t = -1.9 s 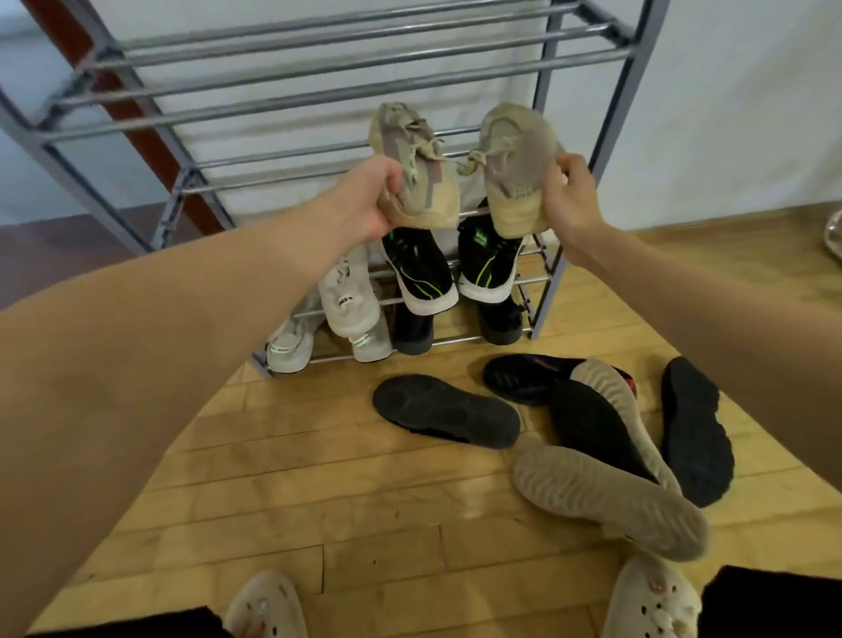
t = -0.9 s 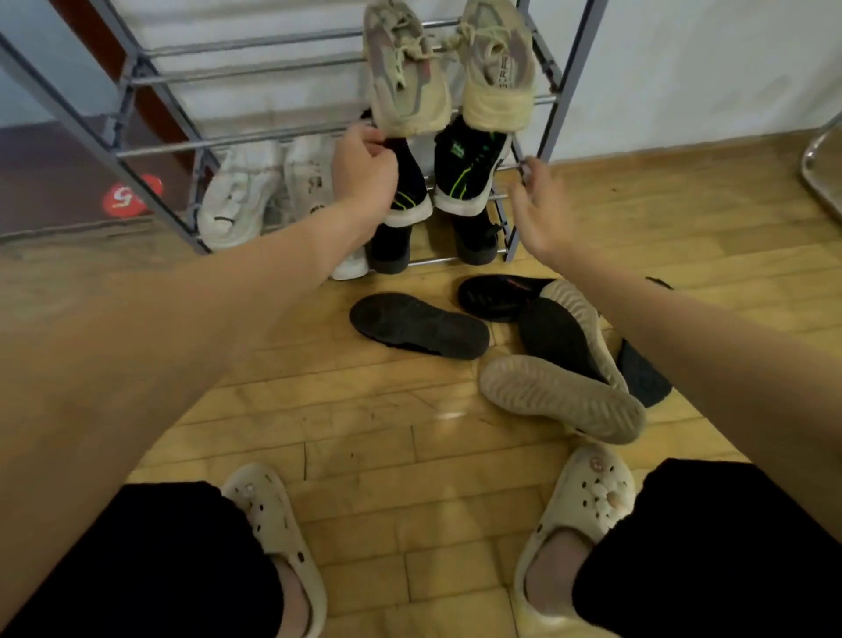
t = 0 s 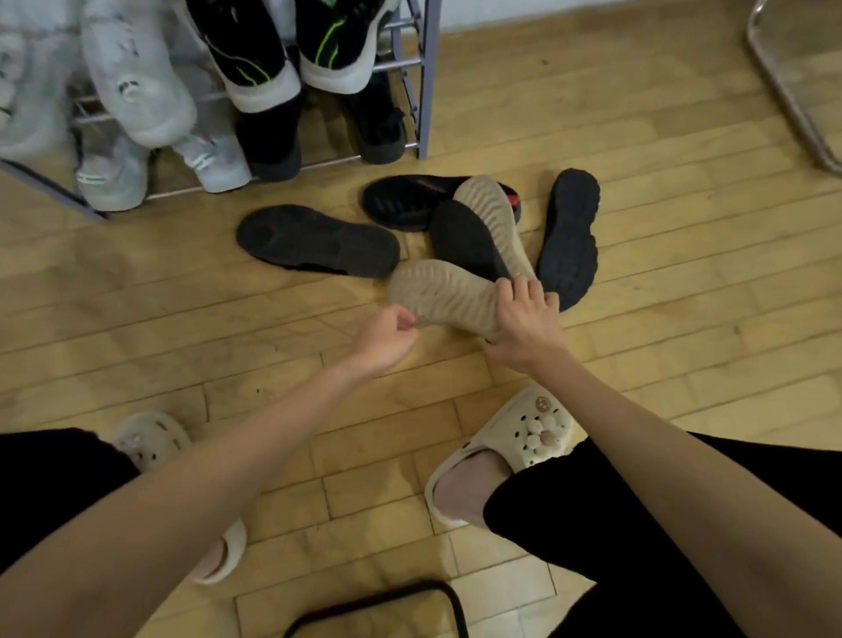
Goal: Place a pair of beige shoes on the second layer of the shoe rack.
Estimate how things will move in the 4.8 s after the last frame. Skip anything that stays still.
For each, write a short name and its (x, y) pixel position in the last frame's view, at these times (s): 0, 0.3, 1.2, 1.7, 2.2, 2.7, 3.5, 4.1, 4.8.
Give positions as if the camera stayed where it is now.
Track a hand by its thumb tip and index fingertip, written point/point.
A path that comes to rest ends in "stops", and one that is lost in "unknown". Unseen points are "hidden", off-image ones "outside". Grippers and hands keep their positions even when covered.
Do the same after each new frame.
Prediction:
beige sneaker with yellow accents: (454, 297) (413, 262) (398, 295) (361, 305) (163, 247) outside outside outside outside
beige sneaker with yellow accents: (497, 224) (497, 224) (490, 241) (481, 241) (389, 144) outside outside outside outside
left hand: (414, 329)/(415, 319) (428, 287)/(422, 290) (408, 298)/(395, 288) (361, 280)/(354, 285) (129, 192)/(151, 203) outside outside outside outside
right hand: (489, 344)/(503, 288) (452, 336)/(484, 274) (505, 307)/(533, 263) (486, 284)/(504, 259) (379, 217)/(423, 161) outside outside outside (83, 63)/(66, 38)

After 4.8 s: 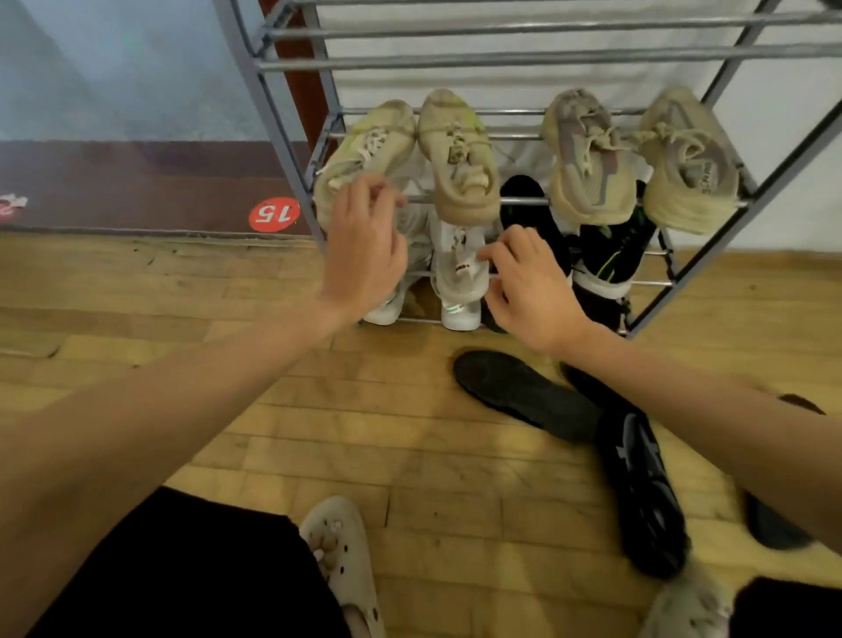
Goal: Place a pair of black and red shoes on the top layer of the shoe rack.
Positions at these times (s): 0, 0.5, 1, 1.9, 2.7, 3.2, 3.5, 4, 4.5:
black and red shoe: (526, 393) (526, 393) (526, 393) (540, 395) (579, 444) (615, 468) (615, 454) (598, 420) (571, 420)
black and red shoe: (595, 387) (595, 387) (595, 387) (595, 387) (595, 387) (595, 387) (595, 387) (643, 388) (649, 394)
black and white mesh sneaker: (642, 491) (642, 491) (628, 466) (692, 480) (699, 504) (709, 515) (656, 503) (643, 506) (643, 506)
left hand: (388, 227)/(395, 206) (535, 412)/(549, 392) (569, 468)/(565, 445) (605, 401)/(547, 416) (603, 507)/(550, 483) (618, 557)/(555, 483) (618, 554)/(554, 482) (597, 508)/(547, 445) (570, 520)/(519, 448)
right hand: (502, 279)/(493, 261) (666, 449)/(673, 430) (621, 538)/(662, 476) (723, 492)/(687, 492) (730, 523)/(693, 515) (720, 529)/(717, 550) (642, 555)/(686, 518) (686, 426)/(693, 368) (666, 402)/(676, 415)

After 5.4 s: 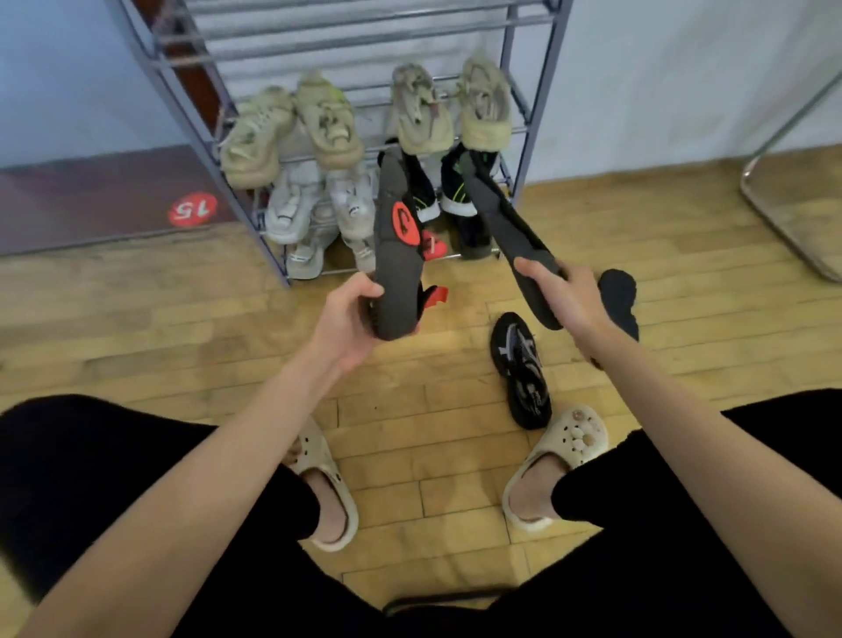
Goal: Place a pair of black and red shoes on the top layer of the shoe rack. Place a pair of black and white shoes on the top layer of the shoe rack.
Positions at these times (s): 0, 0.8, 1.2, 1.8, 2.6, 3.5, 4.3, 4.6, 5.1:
black and red shoe: (399, 245) outside outside outside hidden hidden (368, 20) stops
black and red shoe: (510, 239) (495, 23) outside outside hidden hidden outside stops
black and white mesh sneaker: (521, 370) (521, 370) (521, 370) (521, 370) (521, 370) (516, 361) (416, 255) (303, 163) outside
black and white mesh sneaker: (618, 303) (618, 303) (618, 303) (618, 303) (618, 303) (614, 301) (534, 252) (460, 142) outside
left hand: (381, 294)/(405, 282) (320, 41)/(387, 29) outside (333, 41)/(375, 36) (496, 282)/(499, 288) (554, 387)/(495, 379) (441, 289)/(395, 276) (341, 205)/(283, 194) outside
right hand: (518, 258)/(521, 269) (492, 71)/(530, 69) outside/(514, 8) (473, 37)/outside (573, 295)/(591, 277) (585, 331)/(625, 326) (572, 269)/(552, 270) (511, 178)/(486, 176) outside

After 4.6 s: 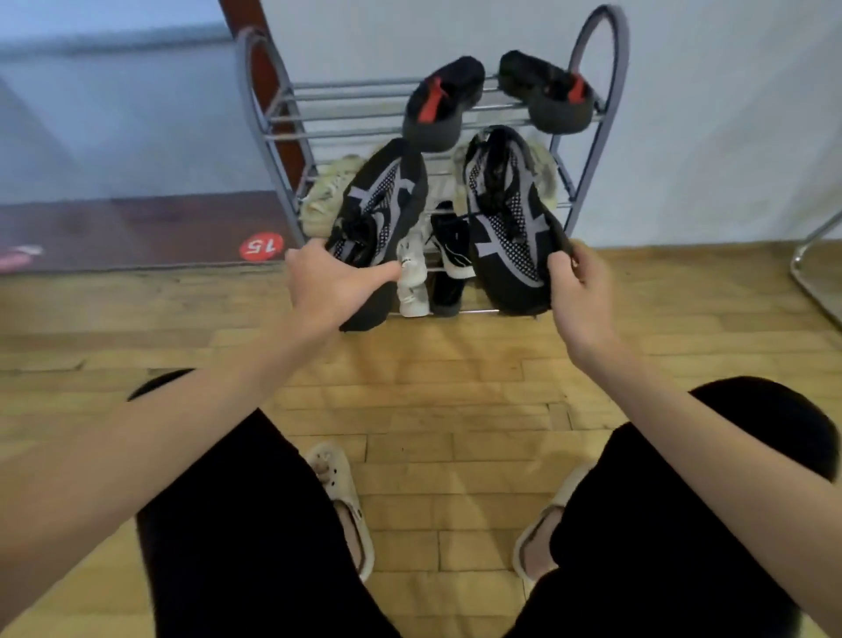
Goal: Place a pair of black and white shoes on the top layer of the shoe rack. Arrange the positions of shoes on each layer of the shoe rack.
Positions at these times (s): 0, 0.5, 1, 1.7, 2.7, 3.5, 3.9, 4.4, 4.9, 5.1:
black and red shoe: (442, 103) (442, 103) (442, 103) (442, 103) (442, 103) (439, 58) (450, 77) (470, 57) (498, 52) (497, 56)
black and white mesh sneaker: (376, 226) (270, 59) (276, 19) (307, 67) (305, 87) (306, 99) stops
black and white mesh sneaker: (510, 220) (423, 90) (398, 66) (377, 110) (354, 87) (359, 97) stops
left hand: (405, 264)/(355, 249) (302, 80)/(248, 83) (302, 27)/(258, 32) (327, 77)/(285, 81) (318, 122)/(296, 94) (445, 130)/(436, 84) (454, 160)/(445, 110) (482, 120)/(466, 89) (529, 106)/(509, 77) (526, 117)/(509, 87)
right hand: (553, 255)/(531, 251) (453, 105)/(451, 78) outside (369, 30)/(389, 39) (349, 132)/(350, 103) (524, 115)/(548, 68) (549, 136)/(558, 101) (537, 123)/(551, 104) (532, 118)/(552, 94) (540, 117)/(557, 95)

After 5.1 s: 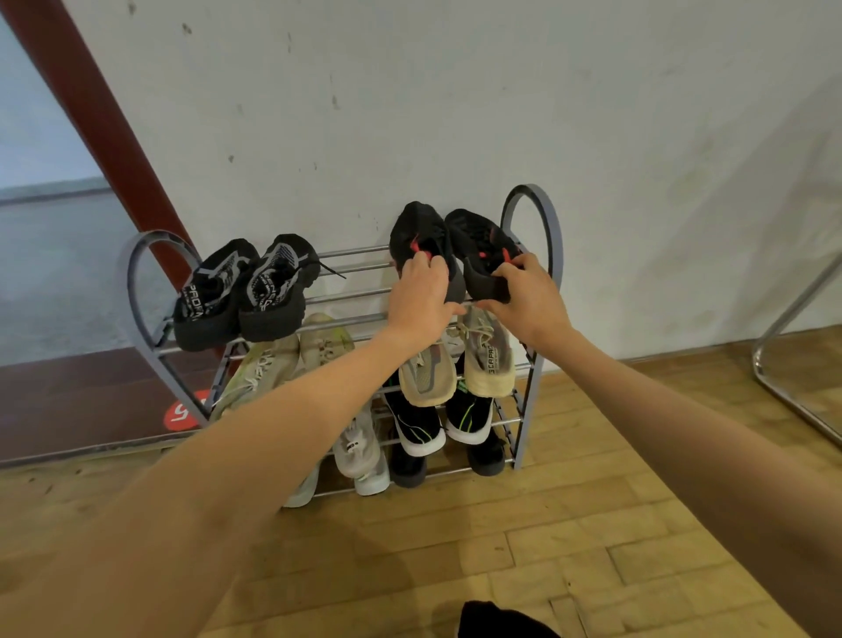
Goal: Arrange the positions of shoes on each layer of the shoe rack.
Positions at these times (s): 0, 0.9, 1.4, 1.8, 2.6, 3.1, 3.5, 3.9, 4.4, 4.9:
beige sneaker with mauve stripe: (428, 371) (428, 371) (424, 357) (422, 356) (485, 355) (485, 355) (485, 339) (487, 333) (485, 330) (494, 338)
beige sneaker with lettered strap: (487, 353) (487, 353) (484, 345) (486, 338) (407, 421) (445, 393) (429, 350) (440, 334) stops
black and red shoe: (424, 245) (428, 263) stops
left hand: (466, 304)/(441, 274) (445, 317)/(433, 272) (432, 383)/(417, 408) (431, 390)/(423, 381) (344, 375)/(351, 377) (457, 412)/(444, 415) (435, 377)/(432, 372) (435, 350)/(439, 350) (434, 355)/(439, 355) (244, 404)/(215, 396)
right hand: (480, 302)/(494, 275) (491, 340)/(508, 287) (476, 379)/(502, 363) (488, 371)/(515, 353) (454, 413)/(457, 441) (474, 386)/(464, 418) (491, 366)/(485, 358) (498, 378)/(493, 347) (495, 383)/(489, 348) (354, 405)/(381, 387)

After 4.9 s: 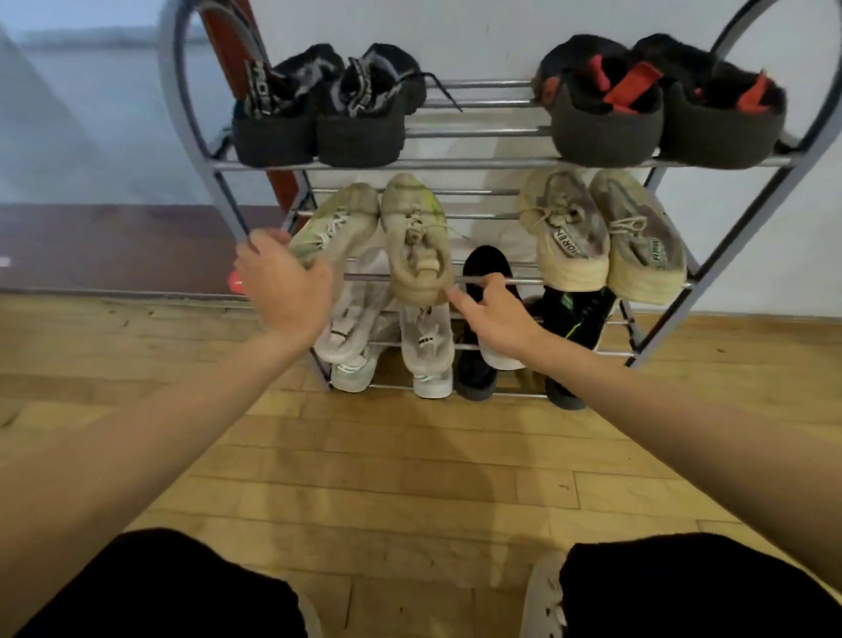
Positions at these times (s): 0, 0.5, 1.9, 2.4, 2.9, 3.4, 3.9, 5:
beige sneaker with yellow accents: (416, 239) (405, 237) (391, 241) stops
white sneaker: (350, 320) (350, 320) (348, 320) (349, 313) (347, 309) (347, 315) (382, 332) (397, 310)
white sneaker: (426, 339) (426, 339) (414, 325) (422, 316) (420, 316) (428, 317) (409, 314) (342, 306)
left hand: (312, 258)/(278, 242) (295, 256)/(287, 289) (311, 317)/(316, 333) (328, 333)/(334, 350) (330, 336)/(338, 346) (334, 348)/(346, 354) (360, 315)/(359, 344) (334, 316)/(338, 323)
right hand: (447, 287)/(479, 276) (431, 255)/(450, 269) (408, 330)/(436, 327) (433, 342)/(441, 348) (427, 350)/(428, 349) (435, 346)/(431, 341) (421, 324)/(411, 333) (405, 335)/(406, 348)

